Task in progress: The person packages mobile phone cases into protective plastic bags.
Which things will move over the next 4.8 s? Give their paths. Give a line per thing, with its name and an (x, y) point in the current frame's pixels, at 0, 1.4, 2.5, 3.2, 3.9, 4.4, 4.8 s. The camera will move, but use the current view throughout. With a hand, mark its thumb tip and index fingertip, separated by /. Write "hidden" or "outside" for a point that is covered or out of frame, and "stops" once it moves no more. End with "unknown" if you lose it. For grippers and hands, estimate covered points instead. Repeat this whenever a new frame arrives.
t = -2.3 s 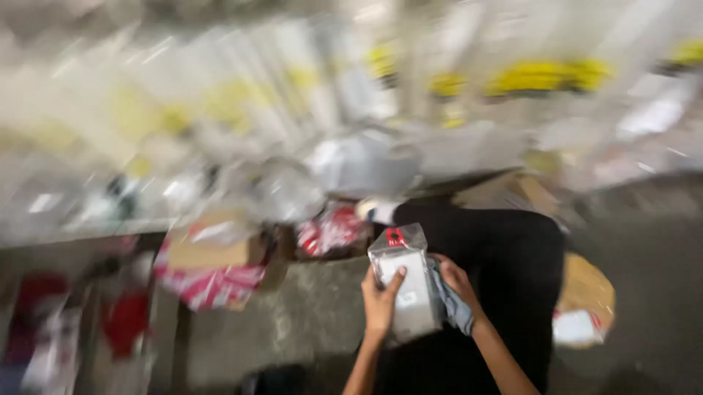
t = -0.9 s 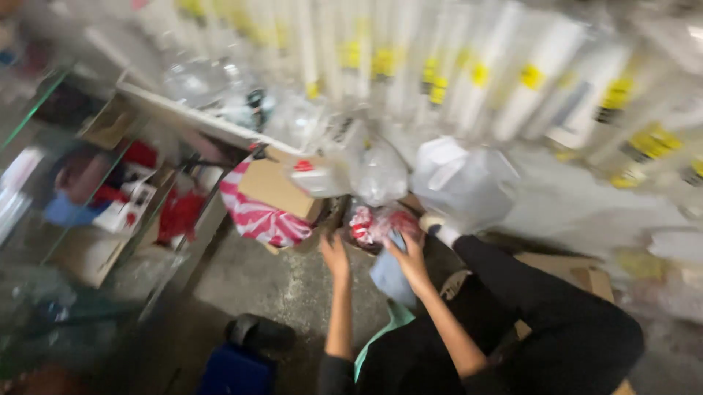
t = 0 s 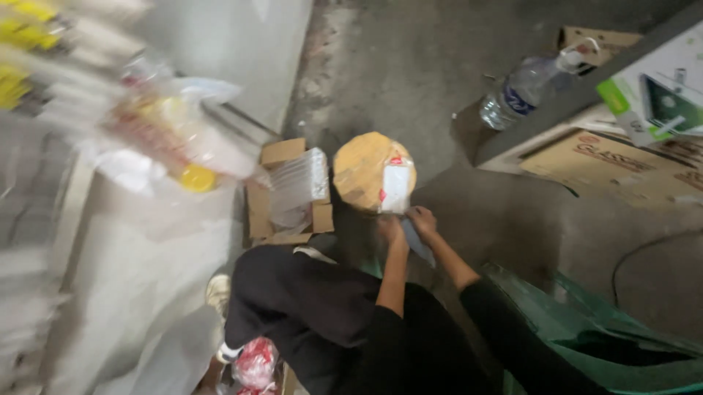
light blue cloth: (417, 241) (352, 278) outside outside outside outside outside
bagged clear phone case with red NEW label: (394, 184) (223, 306) outside outside outside outside outside
left hand: (393, 211)/(389, 210) (188, 339)/(242, 268) outside outside outside outside outside
right hand: (408, 208)/(407, 210) (340, 233)/(318, 241) outside outside outside outside outside

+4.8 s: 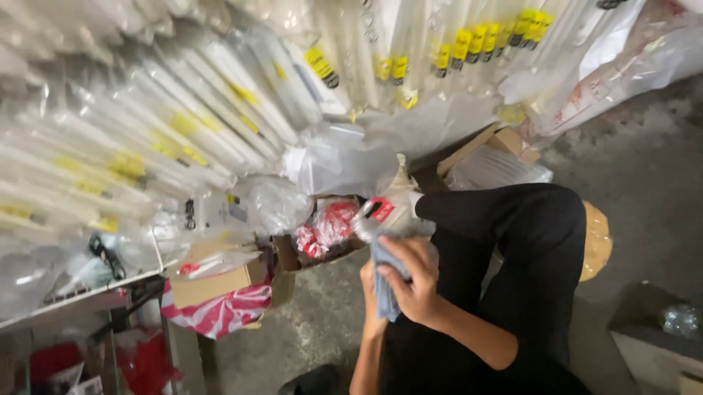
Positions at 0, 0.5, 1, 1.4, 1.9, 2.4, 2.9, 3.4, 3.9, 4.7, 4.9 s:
light blue cloth: (387, 280) (396, 252) (408, 244) (402, 225) (392, 247) (389, 257) (376, 269) (382, 231) (404, 254) (386, 289) (402, 276)
bagged clear phone case with red NEW label: (390, 236) (399, 216) (400, 216) (386, 232) (392, 222) (382, 226) (374, 217) (381, 235) (377, 220) (364, 233) (360, 246)
left hand: (392, 266)/(396, 252) (369, 256)/(388, 239) (382, 251)/(405, 236) (374, 249)/(389, 265) (372, 244)/(389, 244) (367, 237)/(375, 215) (363, 240)/(371, 219) (360, 254)/(379, 233) (396, 250)/(393, 239) (332, 242)/(379, 220) (323, 250)/(363, 220)
right hand: (391, 255)/(391, 235) (388, 242)/(383, 223) (414, 229)/(415, 213) (401, 202)/(403, 197) (397, 228)/(390, 217) (380, 247)/(376, 230) (367, 244)/(361, 225) (372, 210)/(377, 205) (411, 211)/(402, 205) (379, 272)/(375, 260) (403, 254)/(402, 243)

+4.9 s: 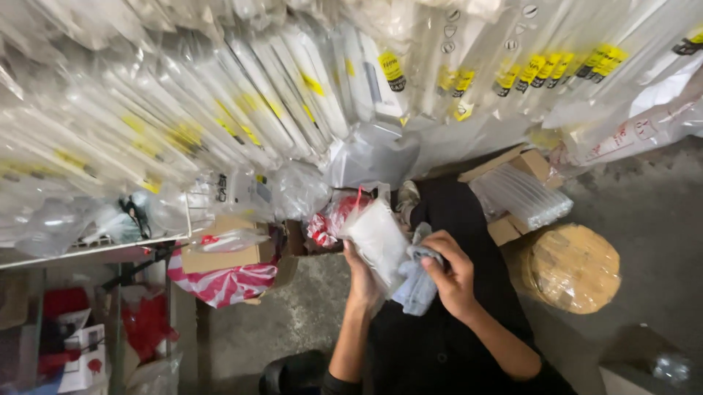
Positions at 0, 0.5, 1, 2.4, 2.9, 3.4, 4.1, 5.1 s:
light blue cloth: (417, 280) (399, 271) (400, 246) (394, 256) (393, 246) (429, 279) (414, 309) (292, 280)
bagged clear phone case with red NEW label: (378, 244) (386, 244) (387, 240) (381, 244) (373, 241) (377, 243) (369, 277) (216, 283)
left hand: (342, 242)/(384, 218) (365, 250)/(392, 234) (371, 258)/(386, 245) (366, 261)/(387, 254) (387, 258)/(395, 232) (392, 243)/(388, 229) (368, 246)/(353, 227) (256, 275)/(245, 269)
right hand: (422, 258)/(422, 247) (398, 243)/(399, 231) (392, 248)/(383, 237) (396, 241)/(399, 217) (407, 232)/(405, 208) (430, 251)/(421, 224) (403, 259)/(387, 255) (265, 262)/(269, 247)

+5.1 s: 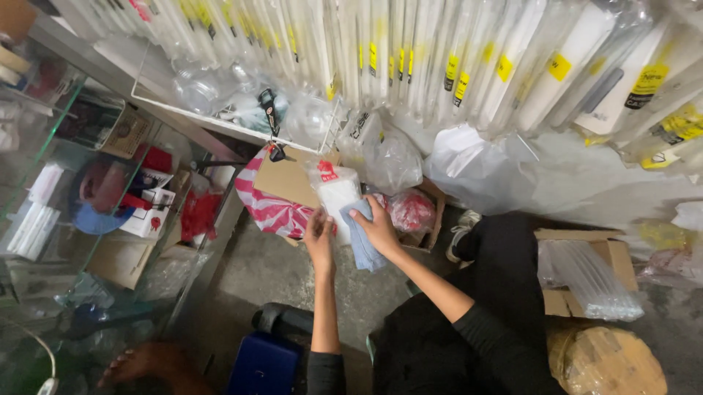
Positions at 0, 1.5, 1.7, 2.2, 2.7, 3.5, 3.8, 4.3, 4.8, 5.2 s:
light blue cloth: (364, 238) (417, 289) (418, 290) (419, 288) (421, 287) (421, 201) (397, 160) (401, 162) stops
bagged clear phone case with red NEW label: (341, 200) (381, 168) (381, 168) (381, 168) (381, 168) (381, 168) (381, 168) (381, 168) (372, 142) (366, 145)
left hand: (329, 218)/(320, 208) (319, 153)/(316, 140) (321, 150)/(318, 139) (325, 147)/(318, 139) (329, 155)/(323, 146) (342, 151)/(337, 138) (343, 155)/(337, 143) (346, 145)/(339, 136) (344, 119)/(330, 117) (330, 108)/(321, 103)
right hand: (351, 210)/(358, 199) (420, 263)/(415, 263) (422, 262)/(416, 265) (423, 262)/(418, 262) (427, 262)/(422, 255) (405, 160)/(413, 143) (369, 146)/(367, 142) (370, 153)/(373, 119) (377, 133)/(380, 134) (378, 129)/(392, 114)

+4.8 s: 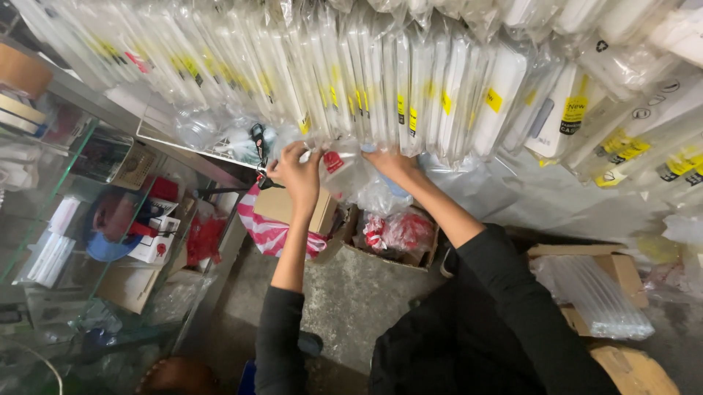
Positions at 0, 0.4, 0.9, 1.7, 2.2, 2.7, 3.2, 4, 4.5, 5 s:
light blue cloth: (393, 184) (389, 185) (392, 204) outside outside (632, 383) outside outside outside outside
left hand: (324, 150)/(312, 149) (311, 141)/(303, 136) (315, 141)/(307, 144) (563, 311)/(576, 306) outside outside outside outside outside outside
right hand: (363, 159)/(368, 159) (361, 156)/(374, 142) (365, 173)/(380, 142) (643, 368)/(646, 366) (674, 369)/(670, 363) (654, 339)/(648, 332) outside outside outside outside

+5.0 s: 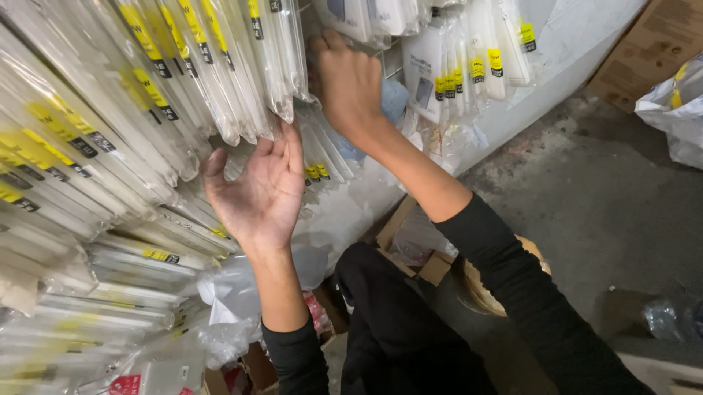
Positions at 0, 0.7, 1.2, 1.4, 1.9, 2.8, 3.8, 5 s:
light blue cloth: (387, 108) (379, 80) (362, 83) (390, 137) (463, 254) outside (262, 374) outside
bunch of bagged phone cases with printed white inserts: hidden hidden hidden hidden (405, 247) outside outside outside
left hand: (216, 152)/(260, 112) (217, 148)/(266, 104) (216, 149)/(271, 103) (215, 150)/(268, 106) (407, 283)/(372, 212) outside outside outside
right hand: (318, 71)/(316, 52) (299, 48)/(300, 44) (299, 32)/(295, 13) (324, 79)/(337, 69) (429, 197)/(430, 198) outside outside/(224, 377) outside/(227, 380)

